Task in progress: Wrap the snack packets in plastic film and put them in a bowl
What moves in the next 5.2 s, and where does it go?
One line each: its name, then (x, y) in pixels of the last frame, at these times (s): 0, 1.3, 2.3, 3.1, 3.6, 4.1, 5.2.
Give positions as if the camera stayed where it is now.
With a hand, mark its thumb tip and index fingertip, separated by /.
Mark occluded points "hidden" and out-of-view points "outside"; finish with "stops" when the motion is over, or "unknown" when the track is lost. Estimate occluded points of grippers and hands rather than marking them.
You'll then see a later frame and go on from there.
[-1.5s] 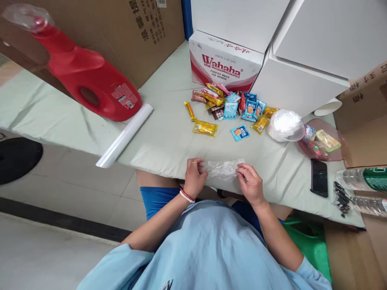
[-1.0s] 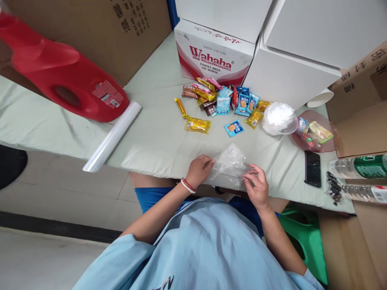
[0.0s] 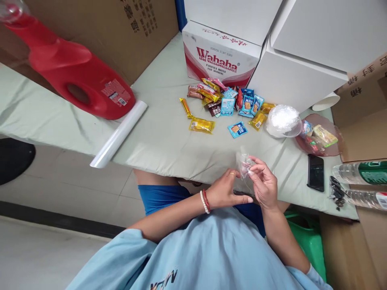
clear plastic film sheet: (244, 168) (219, 153) (230, 155) (231, 158) (231, 160) (230, 164) (230, 164)
left hand: (252, 201)/(242, 178) (204, 153)/(205, 153) (223, 152)/(226, 152) (208, 154)/(214, 152) (206, 155)/(208, 144) (204, 153)/(203, 140) (217, 153)/(216, 139)
right hand: (251, 172)/(252, 172) (265, 164)/(257, 162) (244, 163)/(244, 161) (257, 154)/(256, 149) (244, 171)/(240, 171) (280, 190)/(273, 187) (233, 111)/(234, 97)

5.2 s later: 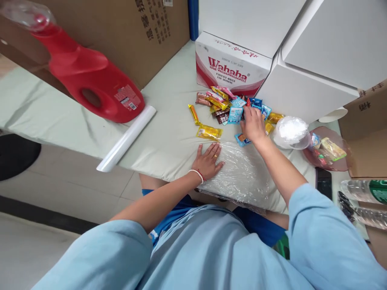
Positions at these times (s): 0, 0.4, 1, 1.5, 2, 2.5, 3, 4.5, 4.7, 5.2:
dark brown snack packet: (222, 116) (222, 116) (221, 114) (292, 161) (284, 166) (284, 166) (244, 165) (235, 166) stops
light blue snack packet: (235, 114) (246, 128) (249, 128) stops
left hand: (223, 163)/(223, 148) (223, 163)/(223, 147) (223, 163)/(223, 148) (222, 163)/(222, 148) (222, 162)/(223, 147) (222, 162)/(223, 147) (222, 161)/(222, 147) (211, 163)/(219, 155) (206, 169)/(216, 168) (197, 178)/(216, 172)
right hand: (241, 121)/(242, 108) (245, 116)/(246, 116) (229, 116)/(225, 113) (295, 166)/(295, 157) (282, 172)/(289, 165) (282, 171)/(290, 164) (244, 172)/(243, 160) (237, 172)/(234, 159) (240, 172)/(239, 158) (251, 209)/(247, 195)

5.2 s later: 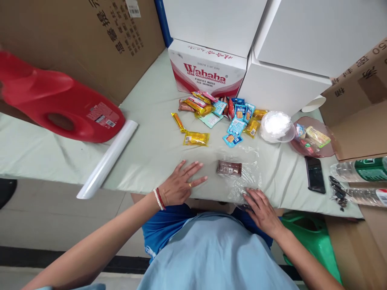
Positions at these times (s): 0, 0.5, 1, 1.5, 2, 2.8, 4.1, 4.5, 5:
clear plastic film sheet: (232, 174) (241, 171) (232, 170) (232, 166) (233, 164) (232, 164) (226, 166) (237, 170) (236, 171)
left hand: (189, 187)/(208, 178) (225, 175)/(251, 165) (203, 175)/(203, 175) (198, 173)/(203, 173) (216, 163)/(218, 161) (217, 164)/(225, 161) (211, 155)/(210, 155) (228, 170)/(234, 167) (228, 175)/(236, 167)
right hand: (249, 208)/(242, 196) (253, 189)/(247, 189) (258, 176)/(255, 176) (249, 158)/(251, 160) (252, 159)/(252, 157) (233, 150)/(230, 151) (230, 173)/(217, 169) (235, 188)/(226, 186) (247, 173)/(248, 171)

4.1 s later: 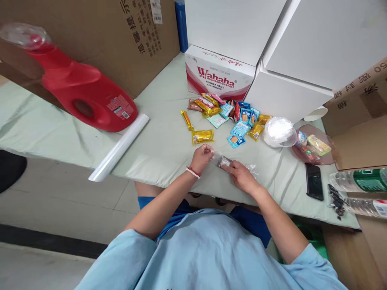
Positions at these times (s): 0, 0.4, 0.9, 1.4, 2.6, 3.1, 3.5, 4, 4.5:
clear plastic film sheet: (229, 164) (239, 168) (238, 170) (224, 161) (242, 175) (347, 151) hidden hidden hidden
dark brown snack packet: (226, 164) (236, 168) (231, 165) (225, 162) (241, 175) (346, 152) hidden hidden hidden
left hand: (215, 153)/(214, 153) (230, 168)/(236, 166) (229, 174)/(237, 166) (225, 177)/(232, 171) (243, 176)/(242, 174) (198, 166)/(198, 162) (185, 170)/(188, 165) (184, 169)/(182, 175) (184, 171)/(186, 169)
right hand: (232, 172)/(220, 167) (236, 186)/(227, 183) (248, 173)/(249, 171) (232, 157)/(229, 157) (246, 175)/(245, 170) (356, 152)/(353, 145) unknown

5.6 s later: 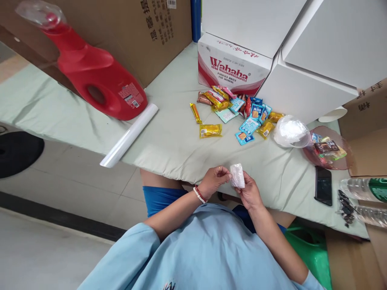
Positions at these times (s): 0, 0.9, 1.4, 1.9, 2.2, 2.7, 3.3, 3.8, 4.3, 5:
clear plastic film sheet: (237, 176) (232, 168) (250, 180) (238, 177) (237, 169) (229, 173) (235, 176) (229, 178) (230, 177) (246, 166)
left hand: (235, 176)/(228, 177) (219, 168)/(214, 170) (227, 208)/(223, 211) (238, 182)/(240, 170) (229, 173)/(231, 178) (231, 188)/(239, 191) (227, 167)/(224, 171) (202, 157)/(196, 157) (225, 197)/(223, 190) (224, 148)/(216, 153)
right hand: (233, 179)/(234, 176) (250, 176)/(252, 177) (267, 171)/(269, 170) (248, 180)/(248, 180) (257, 179)/(255, 179) (240, 174)/(240, 174) (255, 171)/(254, 173) (263, 171)/(264, 174) (261, 170)/(261, 174) (279, 161)/(282, 157)

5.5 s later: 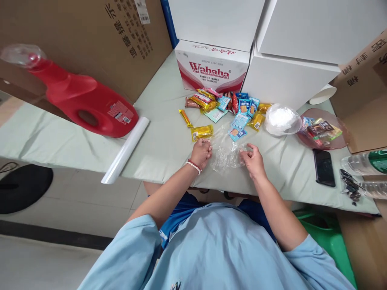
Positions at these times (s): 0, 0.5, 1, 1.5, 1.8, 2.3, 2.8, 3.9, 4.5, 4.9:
clear plastic film sheet: (226, 149) (259, 155) (268, 169) (248, 150) (227, 145) (233, 155) (236, 162) stops
left hand: (212, 139)/(206, 142) (213, 141)/(210, 136) (251, 168)/(252, 150) unknown
right hand: (241, 149)/(245, 147) (258, 164)/(260, 165) (247, 170)/(248, 172) (254, 170)/(256, 172) (248, 163)/(250, 164) (254, 170)/(257, 170) (262, 177)/(264, 174) (211, 186)/(205, 174) (239, 129)/(240, 125) (242, 105)/(243, 105)

